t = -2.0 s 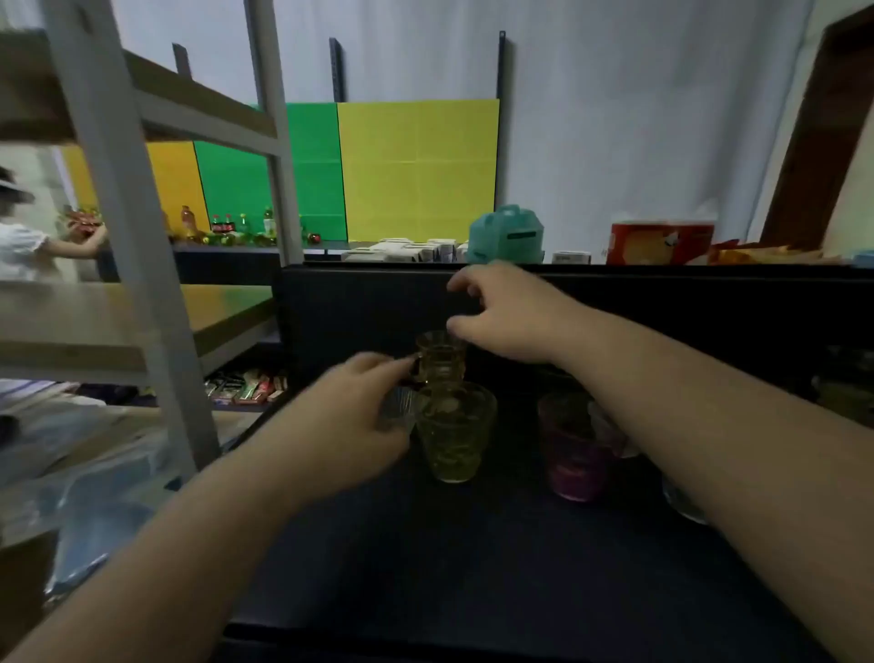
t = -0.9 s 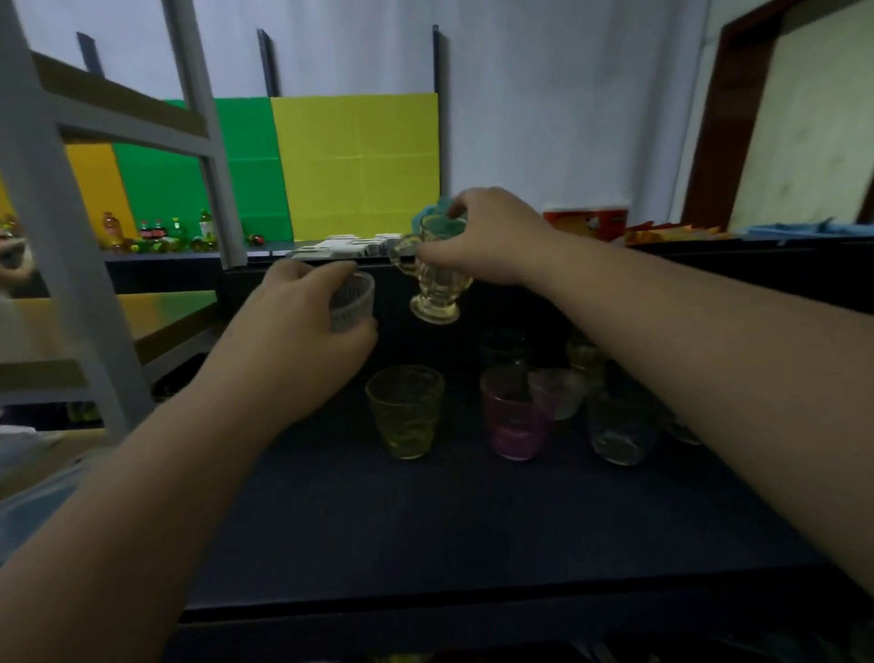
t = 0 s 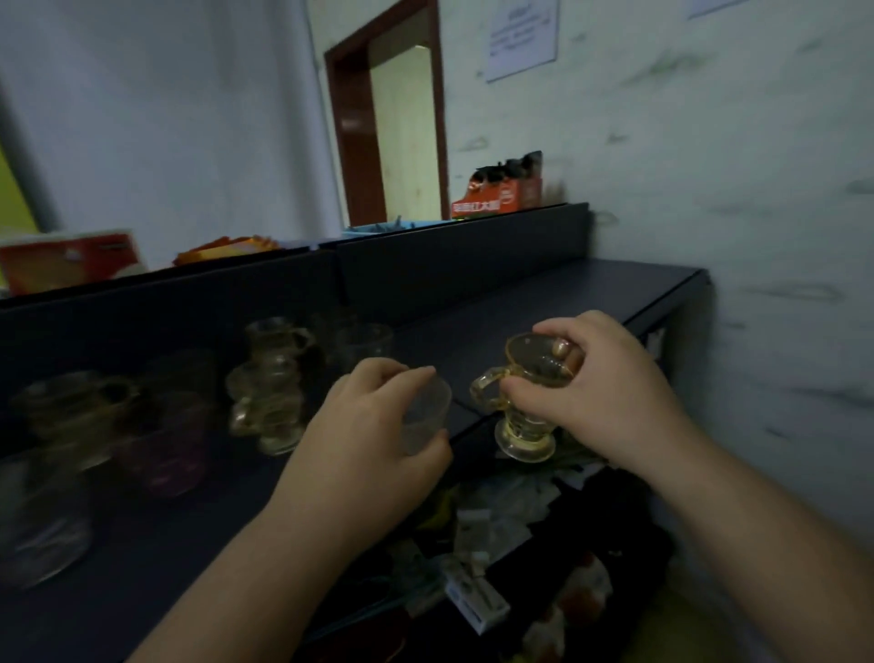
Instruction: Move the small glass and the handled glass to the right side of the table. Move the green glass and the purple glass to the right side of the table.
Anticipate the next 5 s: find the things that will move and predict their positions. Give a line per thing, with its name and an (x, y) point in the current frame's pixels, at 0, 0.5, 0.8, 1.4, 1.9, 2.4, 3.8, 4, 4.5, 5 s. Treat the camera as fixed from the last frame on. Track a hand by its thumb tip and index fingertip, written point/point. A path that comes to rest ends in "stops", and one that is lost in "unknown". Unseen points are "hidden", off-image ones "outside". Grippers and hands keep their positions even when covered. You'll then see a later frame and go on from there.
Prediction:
small ribbed clear glass: (426, 413) (553, 342) (526, 323) (481, 302) (566, 278) (629, 263) (569, 262) stops
amber handled glass: (533, 396) (626, 318) (545, 289) (423, 289) (434, 306) stops
left hand: (454, 427)/(443, 353) (572, 351)/(549, 309) (541, 331)/(521, 295) (493, 309)/(480, 280) (579, 282)/(557, 260) (639, 268)/(622, 251) (616, 267)/(583, 245) (630, 281)/(599, 254) (643, 355)/(605, 325) (579, 504)/(508, 473)
right hand: (501, 385)/(529, 328) (609, 306)/(617, 269) (533, 276)/(540, 246) (422, 299)/(425, 278) (599, 269)/(587, 253) (675, 260)/(664, 244) (644, 255)/(627, 242) (645, 268)/(624, 252) (636, 309)/(602, 285) (561, 407)/(514, 370)

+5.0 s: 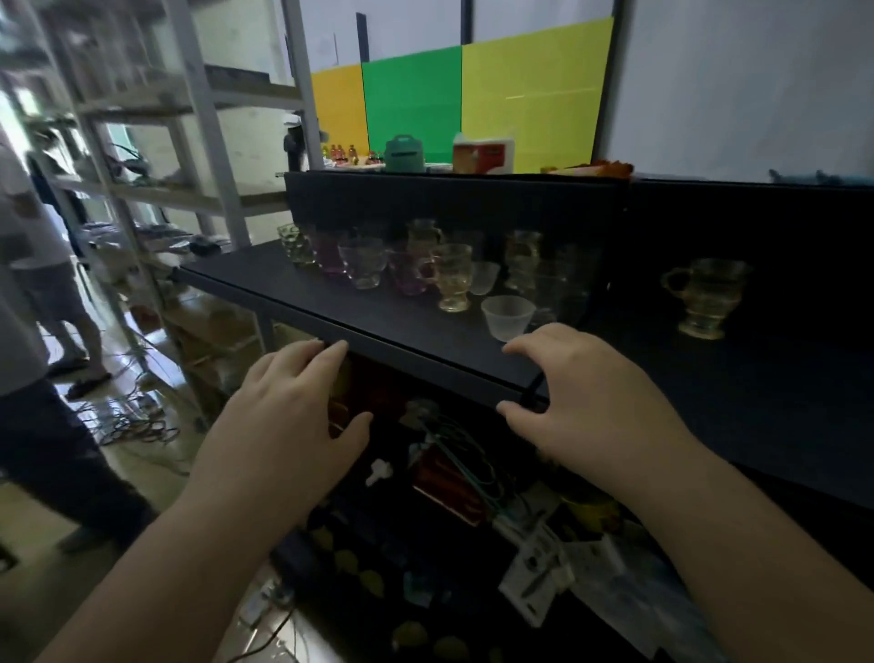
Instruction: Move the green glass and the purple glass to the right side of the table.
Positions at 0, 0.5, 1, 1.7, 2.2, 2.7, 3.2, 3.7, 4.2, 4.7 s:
yellow-green glass tumbler: (296, 243) (296, 243) (296, 243) (296, 243) (285, 247) (286, 256) (440, 309) (712, 422) outside outside
purple glass tumbler: (328, 252) (328, 252) (328, 252) (328, 252) (309, 247) (341, 271) (526, 378) outside outside outside
left hand: (371, 418)/(345, 339) (270, 341)/(258, 292) (259, 286)/(249, 249) (304, 242)/(309, 208) (283, 249)/(295, 220) (279, 269)/(303, 226) (426, 333)/(478, 266) (704, 468)/(818, 368) outside outside
right hand: (492, 397)/(496, 334) (348, 313)/(356, 274) (296, 264)/(307, 234) (288, 240)/(321, 212) (279, 241)/(309, 221) (297, 262)/(343, 229) (458, 341)/(548, 314) (812, 562)/outside outside outside

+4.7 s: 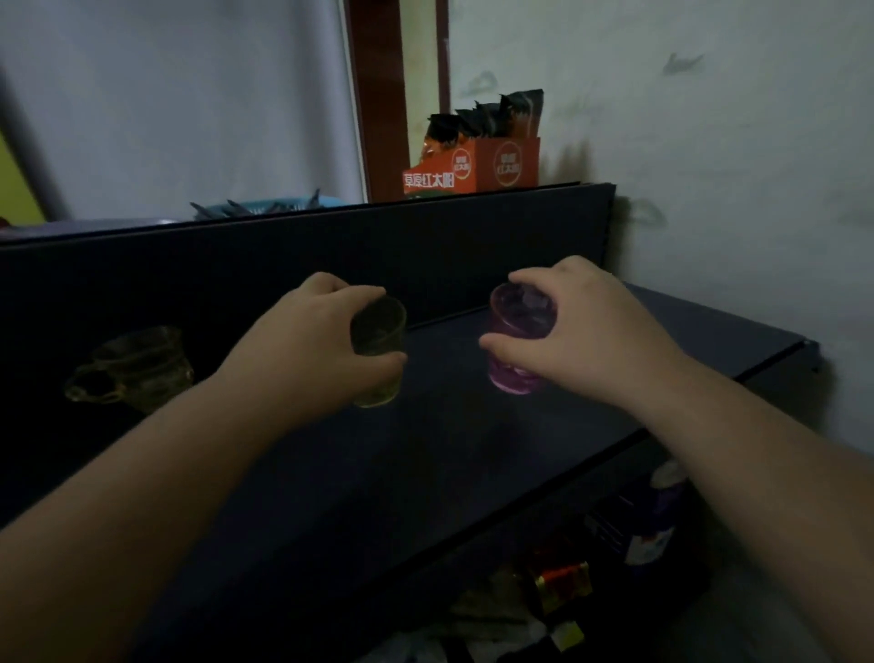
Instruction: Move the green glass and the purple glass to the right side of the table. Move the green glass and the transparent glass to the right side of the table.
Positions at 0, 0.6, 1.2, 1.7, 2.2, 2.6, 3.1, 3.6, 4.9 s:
yellow-green glass tumbler: (377, 347) (378, 319) (368, 319) stops
purple glass tumbler: (519, 336) (431, 309) stops
left hand: (407, 356)/(385, 276) (401, 319)/(370, 282) (407, 329)/(348, 273) (264, 496)/(171, 422) unknown
right hand: (480, 341)/(507, 274) (414, 316)/(416, 276) (446, 311)/(442, 253) (370, 457)/(311, 384) outside unknown

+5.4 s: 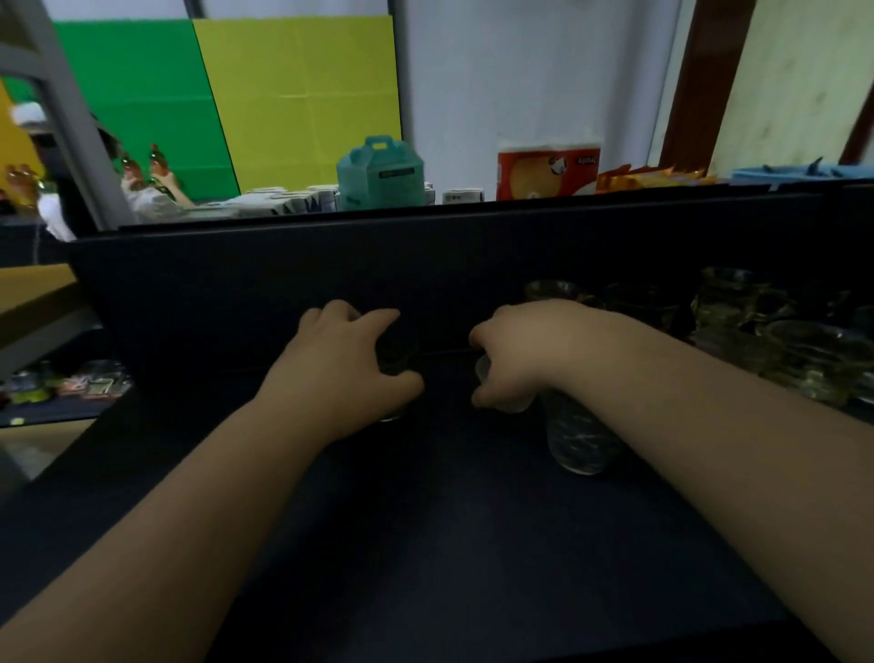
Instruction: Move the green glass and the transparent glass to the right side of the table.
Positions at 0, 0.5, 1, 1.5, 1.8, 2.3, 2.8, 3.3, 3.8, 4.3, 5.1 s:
green glass tumbler: (396, 364) (356, 391) (609, 478) outside outside outside outside outside outside outside outside
small ribbed clear glass: (500, 383) (446, 329) (869, 460) outside outside outside outside outside outside outside outside
left hand: (420, 371)/(395, 298) (382, 397)/(373, 313) (668, 568)/(659, 379) outside outside outside outside outside outside outside outside
right hand: (472, 399)/(482, 360) (440, 365)/(447, 321) (760, 487)/(770, 394) outside outside outside outside outside outside outside outside

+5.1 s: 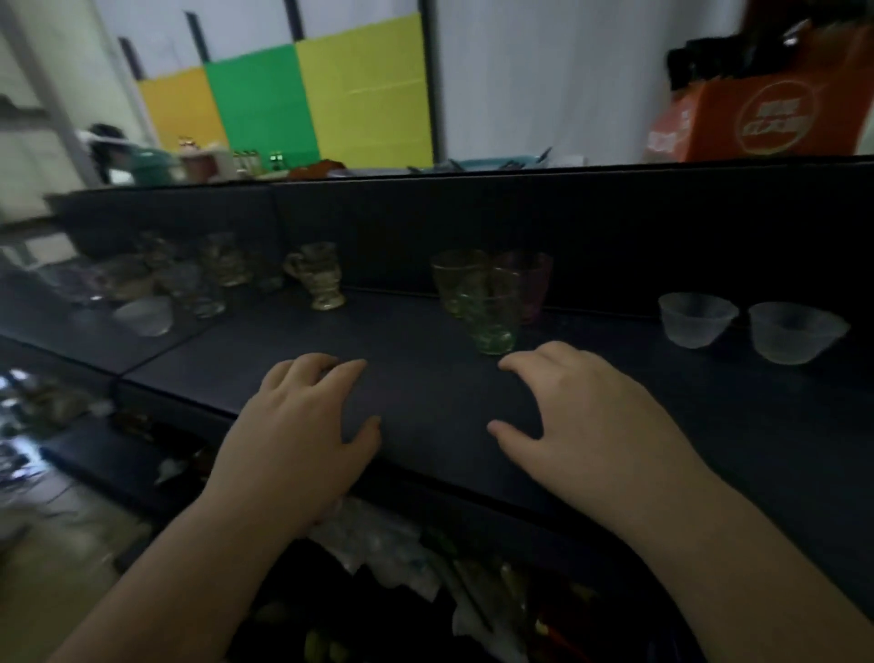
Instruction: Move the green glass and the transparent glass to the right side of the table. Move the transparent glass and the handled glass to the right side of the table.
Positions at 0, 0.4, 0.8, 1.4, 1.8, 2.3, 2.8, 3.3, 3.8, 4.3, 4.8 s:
clear glass tumbler: (71, 280) (71, 280) (71, 280) (71, 280) (71, 280) (71, 280) (71, 280) (57, 272) (35, 267) (10, 258) outside
amber handled glass: (156, 250) (156, 250) (156, 250) (156, 250) (156, 250) (156, 250) (156, 250) (156, 250) (150, 256) (70, 220) (5, 289)
left hand: (380, 418)/(365, 353) (121, 429)/(112, 377) outside outside outside outside (34, 271)/(45, 237) (42, 273)/(64, 244) (18, 273)/(38, 241) outside/(13, 232) outside
right hand: (477, 412)/(485, 342) (232, 415)/(260, 361) (22, 395)/(86, 343) outside outside outside (8, 273)/(32, 254) (57, 237)/(83, 219) (119, 252)/(148, 228) (30, 199)/(69, 188) outside

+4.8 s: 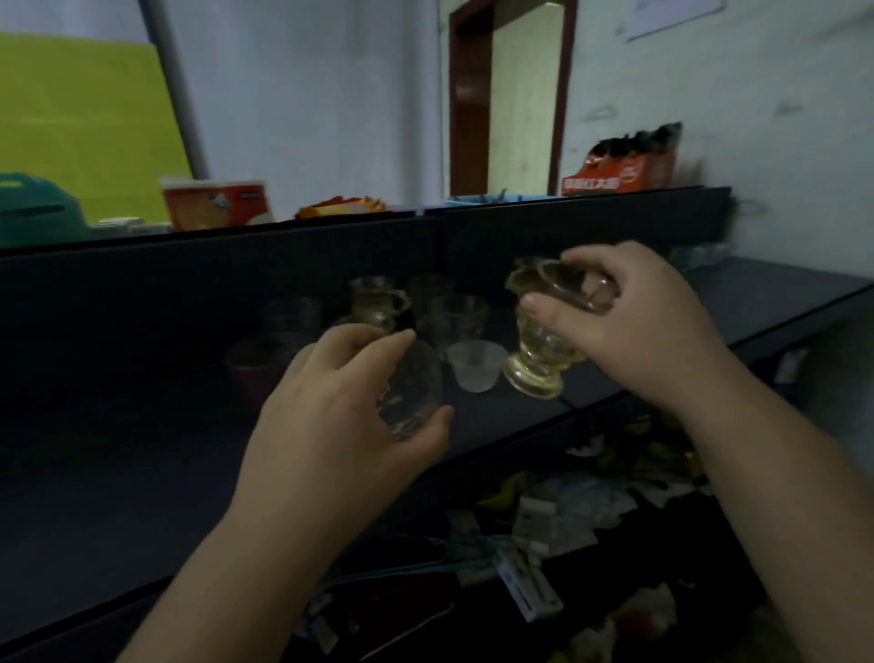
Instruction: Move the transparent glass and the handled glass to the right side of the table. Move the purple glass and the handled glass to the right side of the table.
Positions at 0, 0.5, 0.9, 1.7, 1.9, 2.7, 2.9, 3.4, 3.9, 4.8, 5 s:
clear glass tumbler: (408, 388) (646, 359) (642, 307) (659, 284) (657, 280) (645, 273) (645, 273) hidden hidden hidden hidden
amber handled glass: (553, 332) (717, 327) (638, 286) (564, 279) stops
purple glass tumbler: (259, 369) (259, 369) (259, 369) (259, 369) (259, 369) (259, 369) (259, 369) (259, 369) (259, 369) (287, 370) (272, 385)
left hand: (454, 415)/(418, 326) (689, 369)/(646, 306) (670, 312)/(639, 267) (693, 281)/(658, 251) (687, 275)/(653, 249) (676, 292)/(640, 263) (644, 335)/(605, 301) (542, 492)/(454, 444) (391, 554)/(278, 505) (312, 372)/(276, 321) (298, 386)/(264, 331)
right hand: (526, 298)/(551, 259) (706, 304)/(726, 265) (628, 271)/(642, 243) (675, 247)/(666, 220) (742, 266)/(722, 244) (726, 291)/(698, 267) (691, 309)/(660, 284) (579, 408)/(541, 372) (428, 453)/(384, 405) (328, 343)/(357, 306) (309, 340)/(357, 322)

